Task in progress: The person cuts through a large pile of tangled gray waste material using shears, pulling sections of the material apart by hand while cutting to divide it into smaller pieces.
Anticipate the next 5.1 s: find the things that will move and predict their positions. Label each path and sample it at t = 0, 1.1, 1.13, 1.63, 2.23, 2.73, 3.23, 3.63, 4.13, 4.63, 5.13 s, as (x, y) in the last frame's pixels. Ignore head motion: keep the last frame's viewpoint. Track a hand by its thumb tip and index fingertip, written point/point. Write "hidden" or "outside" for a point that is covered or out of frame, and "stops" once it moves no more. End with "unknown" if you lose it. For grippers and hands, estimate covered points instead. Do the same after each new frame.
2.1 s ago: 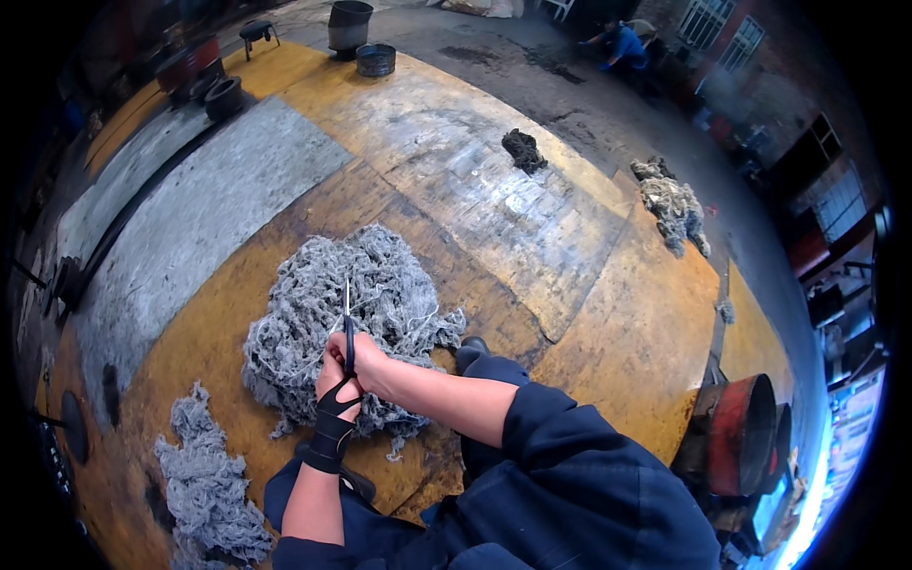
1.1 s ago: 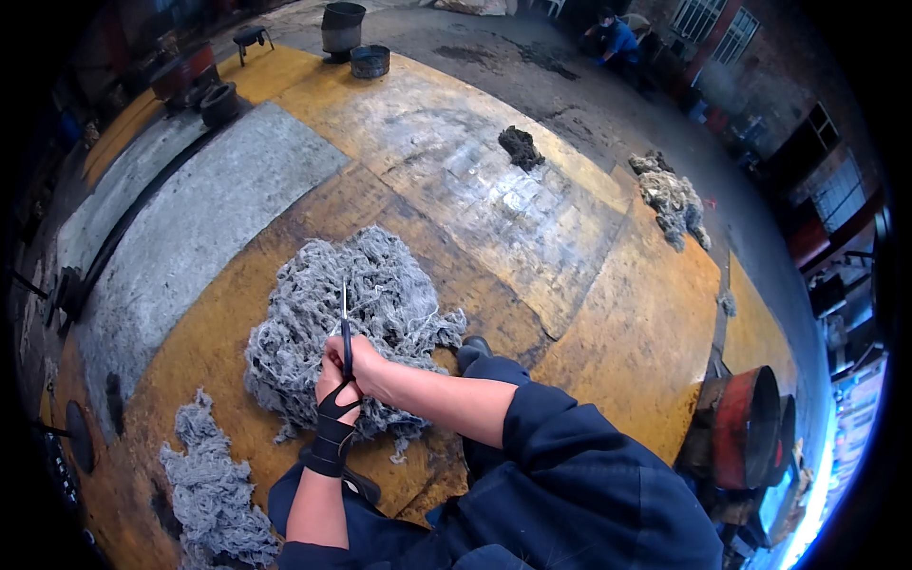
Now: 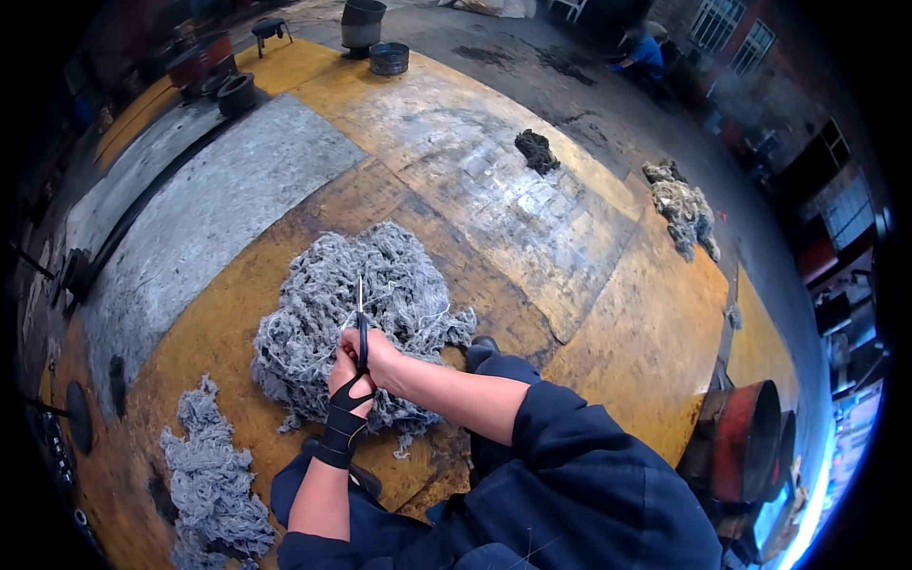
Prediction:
black-handled shears: (361, 322) (362, 320) (361, 320) (381, 321) (455, 264) (453, 270) (418, 313) (406, 324) (413, 273) (383, 285) (338, 300)
large pile of tangled gray waste: (356, 323) (356, 323) (356, 323) (356, 323) (356, 323) (356, 323) (356, 323) (356, 323) (355, 335) (349, 344) (356, 353)
right hand: (342, 338)/(344, 348) (343, 338)/(344, 349) (342, 338)/(343, 349) (351, 321)/(355, 331) (462, 242)/(460, 251) (453, 240)/(455, 247) (404, 292)/(400, 298) (390, 305)/(388, 311) (389, 283)/(384, 294) (352, 296)/(381, 311) (320, 315)/(338, 291)

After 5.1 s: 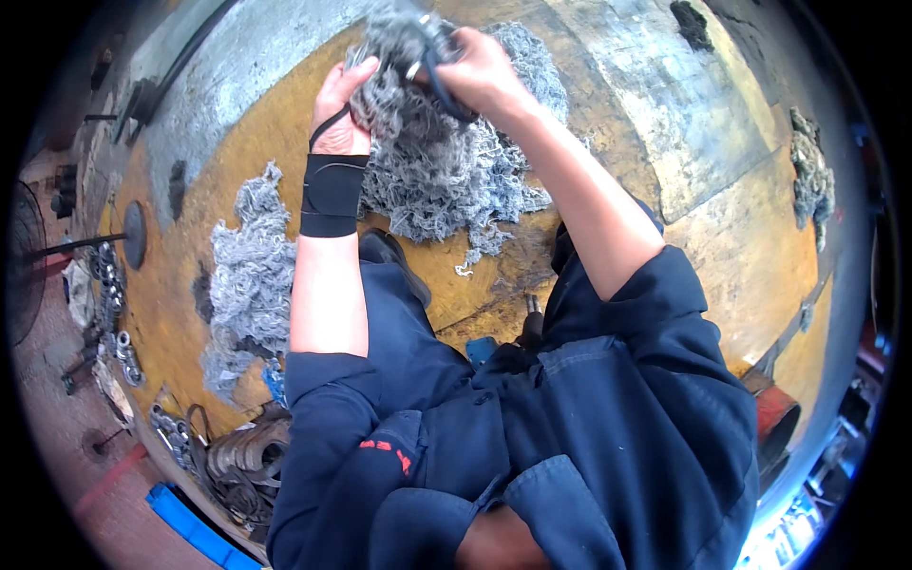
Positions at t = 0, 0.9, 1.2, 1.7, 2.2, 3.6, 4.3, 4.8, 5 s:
black-handled shears: (435, 64) (564, 48) (615, 31) (635, 34) (630, 33) (524, 33) (404, 78) (444, 69) (417, 102)
large pile of tangled gray waste: (442, 142) (448, 130) (455, 130) (457, 130) (455, 131) (444, 134) (462, 135) (438, 134) (441, 136)
left hand: (366, 64)/(367, 52) (458, 129)/(453, 93) (422, 115)/(417, 97) (346, 144)/(346, 103) (357, 155)/(345, 136) (484, 132)/(485, 132) (437, 117)/(417, 72) (300, 85)/(324, 67) (298, 83)/(323, 63)
right hand: (406, 75)/(436, 57) (518, 8)/(480, 4) outside (615, 5)/(608, 6) outside/(607, 3) (466, 9)/(470, 6) (383, 109)/(384, 89) (407, 90)/(438, 79) (404, 122)/(413, 98)

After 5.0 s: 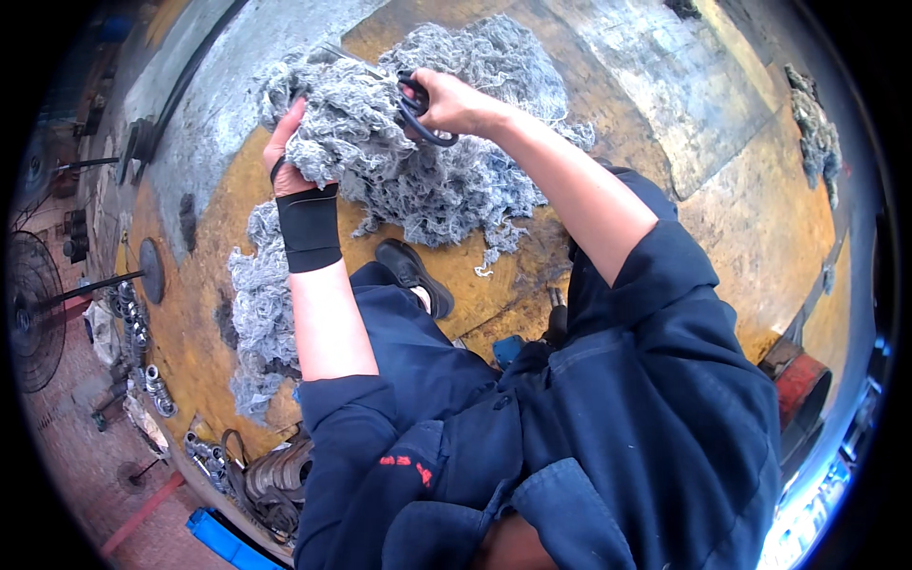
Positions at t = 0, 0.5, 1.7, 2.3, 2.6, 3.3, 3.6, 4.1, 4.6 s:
black-handled shears: (415, 108) (453, 32) (378, 97) (452, 45) (485, 31) (547, 53) (551, 55) (555, 48) hidden
large pile of tangled gray waste: (445, 140) (431, 136) (454, 129) (450, 133) (453, 137) (446, 139) (444, 139) (453, 136) (468, 137)
left hand: (292, 105)/(315, 82) (313, 131)/(300, 103) (356, 105)/(354, 91) (371, 158)/(351, 128) (381, 178)/(360, 168) (342, 187)/(345, 168) (327, 192)/(322, 157) (370, 205)/(376, 196) (441, 252)/(445, 240)
right hand: (405, 130)/(410, 105) (432, 24)/(445, 9) (390, 128)/(400, 97) (454, 65)/(469, 48) (498, 48)/(505, 30) (542, 43)/(563, 41) (559, 54)/(565, 36) (552, 17)/(557, 19) (549, 1)/(551, 3)

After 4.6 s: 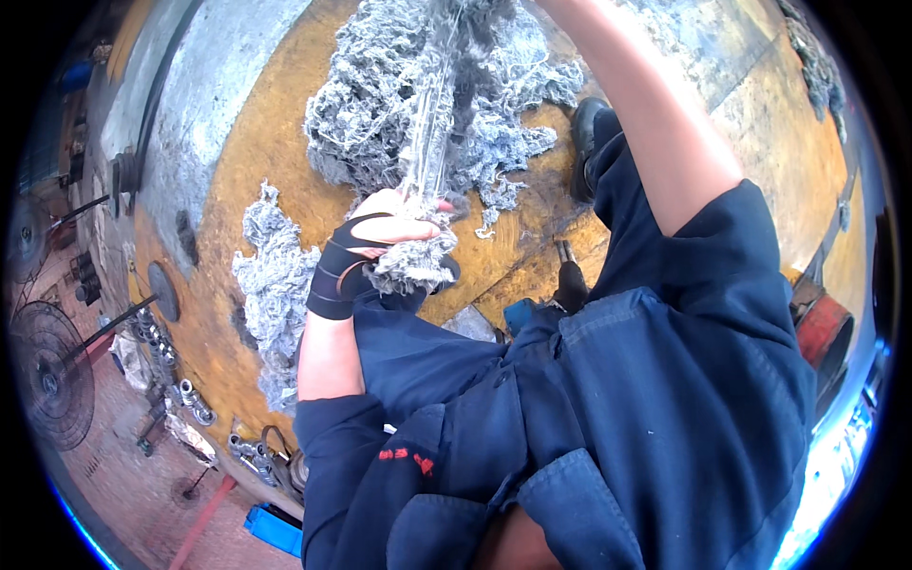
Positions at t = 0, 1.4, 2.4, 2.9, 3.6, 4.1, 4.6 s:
black-handled shears: hidden (420, 213) (414, 177) (401, 166) (411, 205) (390, 182) (383, 154)
large pile of tangled gray waste: (428, 107) (430, 99) (416, 82) (416, 81) (420, 91) (416, 87) (423, 80)
small clump of gray waste: (413, 261) (317, 228) (362, 225) (371, 220) (317, 230) (337, 227) (355, 202)
left hand: (424, 234)/(428, 218) (332, 200)/(334, 182) (358, 199)/(367, 187) (363, 201)/(367, 192) (327, 195)/(333, 175) (343, 180)/(350, 168) (354, 176)/(356, 160)
right hand: outside (384, 208)/(437, 255) (373, 189)/(439, 209) (357, 157)/(421, 192) (371, 195)/(430, 250) (348, 177)/(405, 220) (347, 146)/(408, 191)

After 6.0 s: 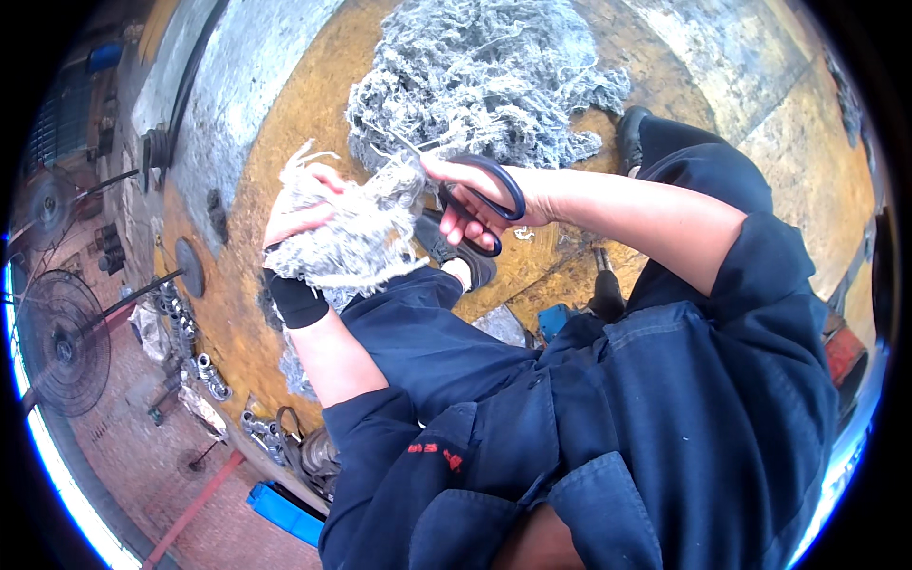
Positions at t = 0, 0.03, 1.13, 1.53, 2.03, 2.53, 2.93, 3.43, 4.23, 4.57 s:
black-handled shears: (459, 190) (459, 185) (483, 168) (473, 229) (446, 187) (501, 67) (525, 55) (564, 4) outside outside
large pile of tangled gray waste: (477, 85) (477, 85) (477, 85) (477, 85) (477, 85) (477, 85) (477, 85) (477, 85) (500, 72) (569, 95)
small clump of gray waste: (349, 235) (352, 239) (349, 251) (338, 264) (373, 238) (320, 194) (226, 298) hidden hidden hidden
left hand: (329, 210)/(339, 183) (342, 216)/(350, 187) (322, 204)/(332, 231) (273, 250)/(296, 264) (381, 200)/(393, 194) (281, 188)/(286, 176) (177, 312)/(188, 316) (237, 230)/(241, 226) (490, 156)/(482, 135) (421, 115)/(418, 98)
right hand: (430, 150)/(449, 225) (430, 143)/(453, 224) (438, 155)/(491, 210) (435, 205)/(474, 272) (410, 171)/(465, 223) (473, 11)/(477, 55) (489, 6)/(495, 49) outside outside outside

